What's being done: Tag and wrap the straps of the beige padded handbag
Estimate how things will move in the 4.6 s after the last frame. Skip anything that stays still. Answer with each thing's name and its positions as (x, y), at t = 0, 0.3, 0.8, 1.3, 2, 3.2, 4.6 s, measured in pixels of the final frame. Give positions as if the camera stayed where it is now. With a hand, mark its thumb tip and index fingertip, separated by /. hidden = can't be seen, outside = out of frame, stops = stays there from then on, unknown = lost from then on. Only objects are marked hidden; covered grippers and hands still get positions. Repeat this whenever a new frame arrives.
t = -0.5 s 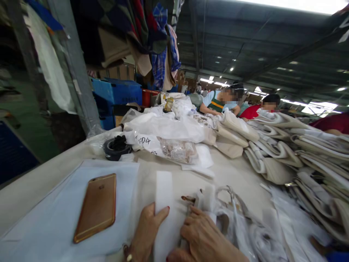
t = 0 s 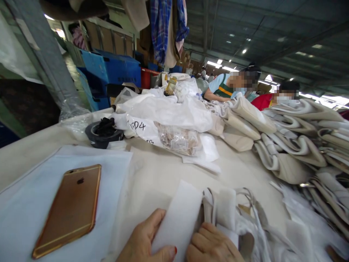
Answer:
beige padded handbag: (233, 261) (236, 259) (242, 255) (239, 257) (235, 257) outside outside
white foam wrapping strip: (177, 222) (181, 225) (193, 218) (195, 224) (194, 218) (186, 244) (193, 221)
left hand: (176, 251)/(176, 233) (170, 255)/(175, 239) (196, 214)/(191, 218) (199, 206)/(190, 209) (202, 194)/(195, 197) outside outside

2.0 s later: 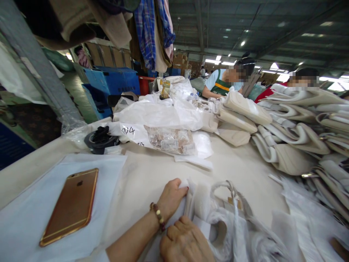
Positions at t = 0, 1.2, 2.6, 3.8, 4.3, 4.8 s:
beige padded handbag: (213, 246) outside outside (224, 258) outside outside
white foam wrapping strip: (176, 211) (162, 232) (171, 213) (184, 206) (192, 205) (192, 203)
left hand: (188, 189)/(181, 193) (147, 260)/(164, 253) (173, 254)/outside (201, 187)/(195, 193) (210, 196)/(199, 198) (206, 191)/(200, 195)
right hand: (146, 250)/(166, 248) (169, 231)/(168, 247) (169, 234)/(165, 246) (163, 238)/(161, 242) (159, 243)/(159, 243) (162, 234)/(164, 232)

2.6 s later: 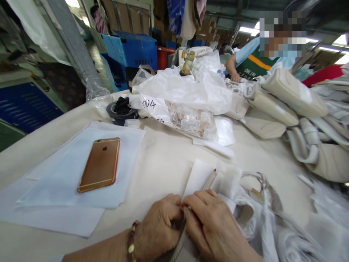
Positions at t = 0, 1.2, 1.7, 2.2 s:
beige padded handbag: (229, 244) (244, 241) (249, 252) (249, 253)
white foam wrapping strip: (194, 191) (202, 186) (211, 187) (211, 184)
left hand: (191, 225)/(185, 237) (222, 172)/(214, 177) (236, 183)/(220, 182) (232, 177)/(221, 180)
right hand: (189, 209)/(185, 217) (181, 210)/(179, 212) (178, 213)/(177, 213) (180, 206)/(181, 204)

